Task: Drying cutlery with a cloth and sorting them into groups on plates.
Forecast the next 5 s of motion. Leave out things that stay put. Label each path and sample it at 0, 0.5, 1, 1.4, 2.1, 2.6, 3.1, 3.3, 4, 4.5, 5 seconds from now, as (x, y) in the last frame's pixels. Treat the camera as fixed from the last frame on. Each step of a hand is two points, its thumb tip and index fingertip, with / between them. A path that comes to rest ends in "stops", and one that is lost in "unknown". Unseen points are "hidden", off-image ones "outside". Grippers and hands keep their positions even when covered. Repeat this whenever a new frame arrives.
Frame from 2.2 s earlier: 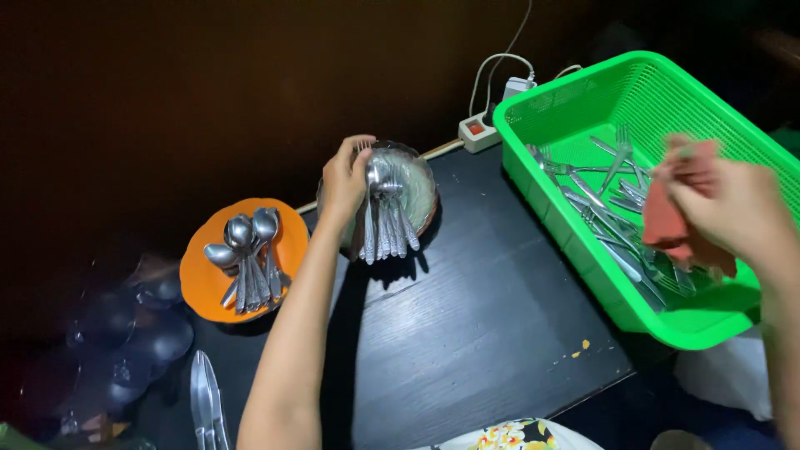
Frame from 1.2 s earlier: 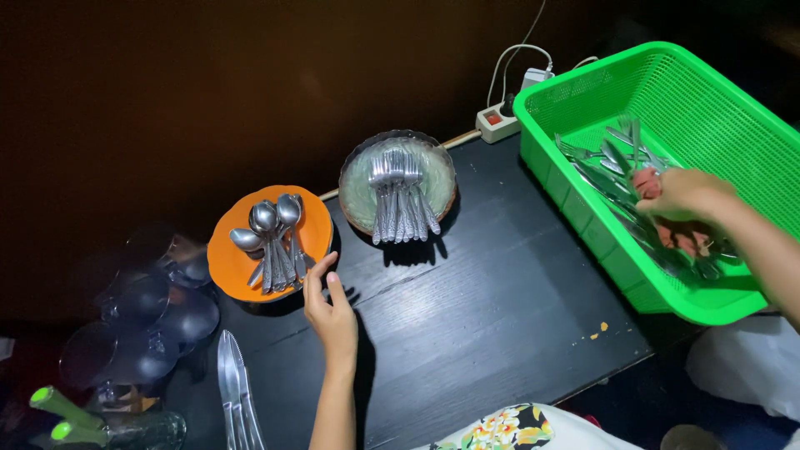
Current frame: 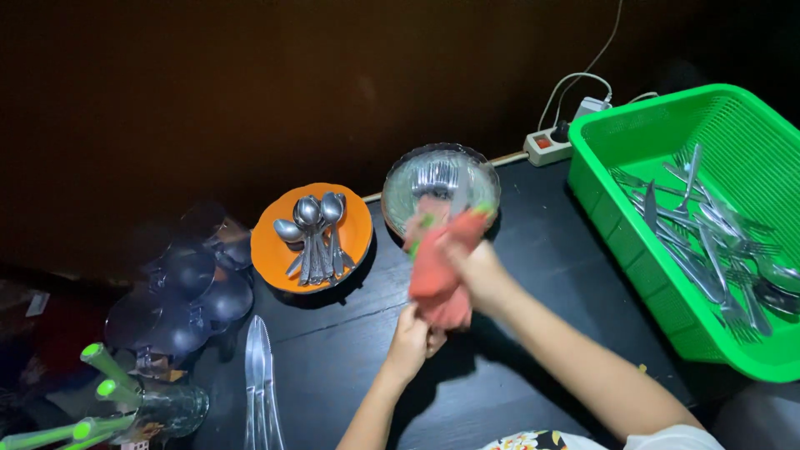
red cloth: (442, 269) (460, 283) (441, 282) (484, 248) (491, 253) (457, 282) (450, 342) (411, 337) (553, 336) outside (651, 218)
steel table knife: (450, 231) (473, 253) (447, 287) (459, 285) (464, 296) (442, 238) (370, 307) (345, 299) (218, 391) (256, 347) (245, 367)
left hand: (428, 298)/(445, 313) (444, 307)/(449, 332) (439, 311)/(439, 335) (442, 308)/(436, 344) (451, 311)/(443, 345) (400, 288)/(410, 259) (359, 292)/(383, 300) (327, 283)/(354, 283) (204, 322)/(204, 306) (258, 338)/(235, 327) (328, 308)/(320, 288)
right hand: (441, 240)/(426, 215) (476, 232)/(443, 233) (469, 239)/(453, 237) (504, 218)/(475, 224) (502, 220)/(484, 226) (447, 275)/(442, 276) (403, 317)/(389, 311) (403, 319)/(403, 318) (543, 324)/(530, 314) outside (635, 239)/(671, 231)

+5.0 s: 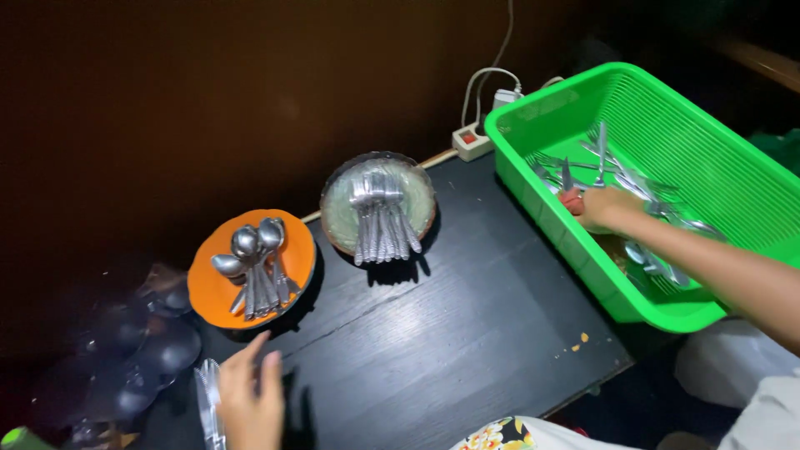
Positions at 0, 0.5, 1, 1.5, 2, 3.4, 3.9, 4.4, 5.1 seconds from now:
red cloth: (574, 202) (651, 153) (405, 254) (415, 242) (382, 272) (386, 292) (392, 360) (385, 362) (400, 290)
steel table knife: (568, 181) (642, 126) (350, 246) (396, 300) (383, 262) (347, 285) (347, 347) (298, 346) (279, 329)
left hand: (274, 356)/(262, 337) (399, 298)/(406, 286) (370, 309)/(389, 310) (393, 323)/(406, 347) (384, 323)/(397, 345) (348, 312)/(350, 292) (300, 318)/(325, 314) (254, 328)/(277, 320) (307, 320)/(333, 316)
right hand: (564, 224)/(593, 211) (643, 196)/(659, 177) (400, 231)/(388, 216) (414, 229)/(403, 239) (393, 252)/(384, 246) (371, 297)/(369, 286) (353, 366)/(356, 369) (351, 376)/(344, 372) (388, 276)/(380, 274)

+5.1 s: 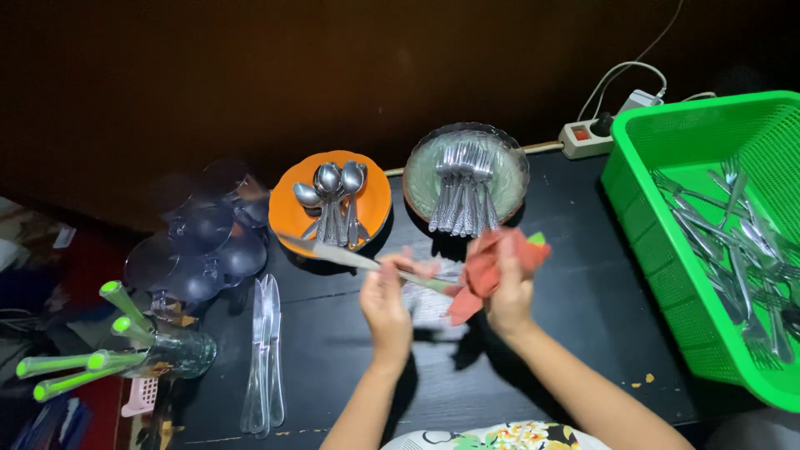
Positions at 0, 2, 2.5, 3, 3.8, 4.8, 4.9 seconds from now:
red cloth: (492, 267) (755, 241) (706, 253) (713, 242) (668, 334) (481, 250) (523, 211)
steel table knife: (372, 265) (246, 353) stops
steel table knife: hidden hidden hidden hidden (720, 206) (488, 235) (489, 264)
right hand: (486, 249)/(475, 245) (724, 255)/(757, 249) (701, 270)/(702, 257) (696, 264)/(733, 246) (628, 302)/(636, 311) (495, 229)/(488, 212) (539, 191)/(526, 178)

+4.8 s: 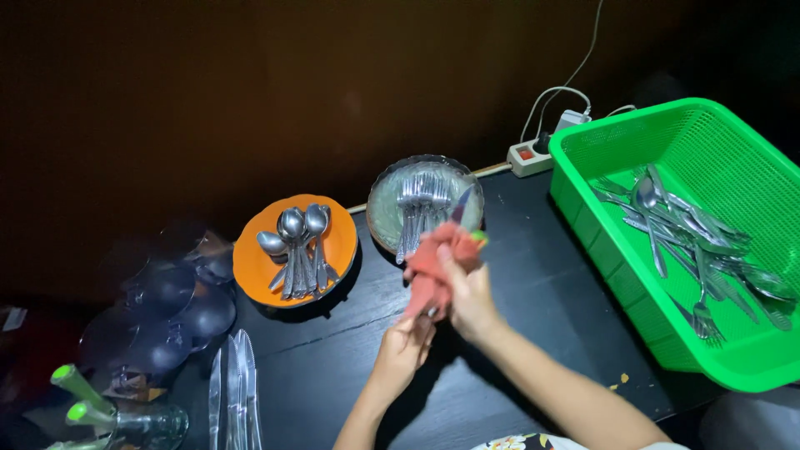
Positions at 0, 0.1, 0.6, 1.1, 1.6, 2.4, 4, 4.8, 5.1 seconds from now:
red cloth: (438, 265) (470, 223) (479, 232) (496, 235) (445, 264) (464, 376) (782, 250) (682, 203) (668, 248)
steel table knife: (444, 250) (447, 279) (436, 268) (467, 286) (437, 282) (411, 355) (224, 377) (218, 422) (218, 422)
steel spoon: (651, 222) (651, 222) (651, 222) (651, 222) (651, 222) (651, 222) (651, 222) (674, 222) (669, 254)
left hand: (425, 319)/(431, 337) (432, 324)/(434, 347) (425, 318)/(428, 346) (445, 332)/(441, 356) (430, 330)/(431, 349) (378, 315)/(406, 306) (237, 372)/(211, 367) (453, 344)/(451, 320) (467, 314)/(467, 276)
right hand: (447, 244)/(439, 228) (480, 203)/(468, 192) (481, 218)/(492, 188) (520, 186)/(483, 178) (464, 214)/(424, 212) (415, 343)/(422, 370) (755, 218)/(751, 206) (651, 191)/(651, 174) (659, 228)/(656, 196)

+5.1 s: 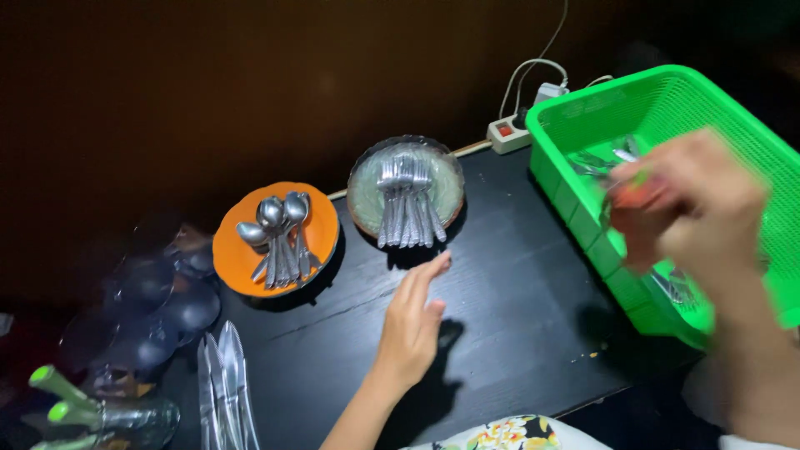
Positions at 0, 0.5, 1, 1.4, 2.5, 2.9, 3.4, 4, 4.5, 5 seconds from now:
red cloth: (642, 219) (430, 217) (389, 272) (401, 264) (389, 267) (366, 293) (388, 349) (531, 346) (704, 192) (664, 221)
steel spoon: hidden (361, 268) (374, 282) (383, 274) (385, 274) (366, 265) (328, 292) (267, 243) stops
left hand: (449, 296)/(447, 259) (375, 289)/(396, 298) (405, 315)/(414, 313) (401, 311)/(407, 319) (393, 304)/(405, 309) (377, 301)/(386, 296) (295, 278)/(321, 268) (254, 187)/(256, 185) (266, 235)/(264, 221) (307, 270)/(312, 258)
right hand: (633, 199)/(628, 168) (422, 198)/(408, 182) (392, 249)/(392, 236) (401, 243)/(398, 231) (391, 253)/(390, 238) (373, 280)/(367, 277) (374, 321)/(371, 322) (522, 311)/(537, 299) (697, 168)/(682, 156) (633, 214)/(651, 205)

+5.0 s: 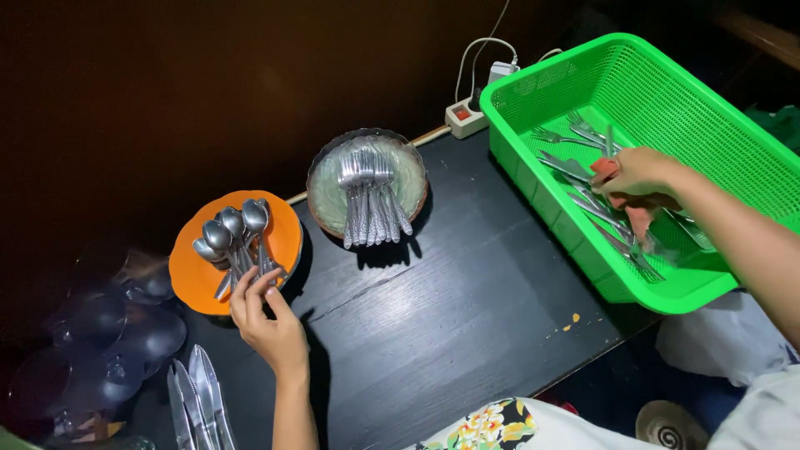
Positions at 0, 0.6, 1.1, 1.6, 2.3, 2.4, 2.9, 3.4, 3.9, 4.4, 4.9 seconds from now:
red cloth: (625, 198) (659, 149) (481, 251) (392, 237) (391, 249) (384, 267) (365, 284) (386, 357) (385, 353) (578, 346) (688, 176)
steel fork: (610, 156) (635, 127) (447, 293) (366, 276) (394, 286) (389, 288) (373, 281) (326, 306) (322, 303) (347, 199) (358, 196)
left hand: (271, 288)/(275, 275) (272, 287)/(278, 274) (361, 301)/(419, 331) (359, 298)/(381, 309) (396, 303)/(404, 325) (393, 306)/(397, 323) (380, 307)/(388, 304) (313, 299)/(330, 288) (265, 294)/(291, 281) (334, 135)/(342, 134) (350, 162)/(329, 144)
right hand: (596, 193)/(612, 182) (637, 126)/(647, 120) (462, 280)/(432, 262) (410, 197)/(383, 187) (395, 219)/(385, 213) (394, 230)/(380, 227) (373, 272)/(361, 248) (358, 333)/(347, 334) (356, 340)/(341, 344) (558, 316)/(539, 298) (672, 144)/(646, 132)

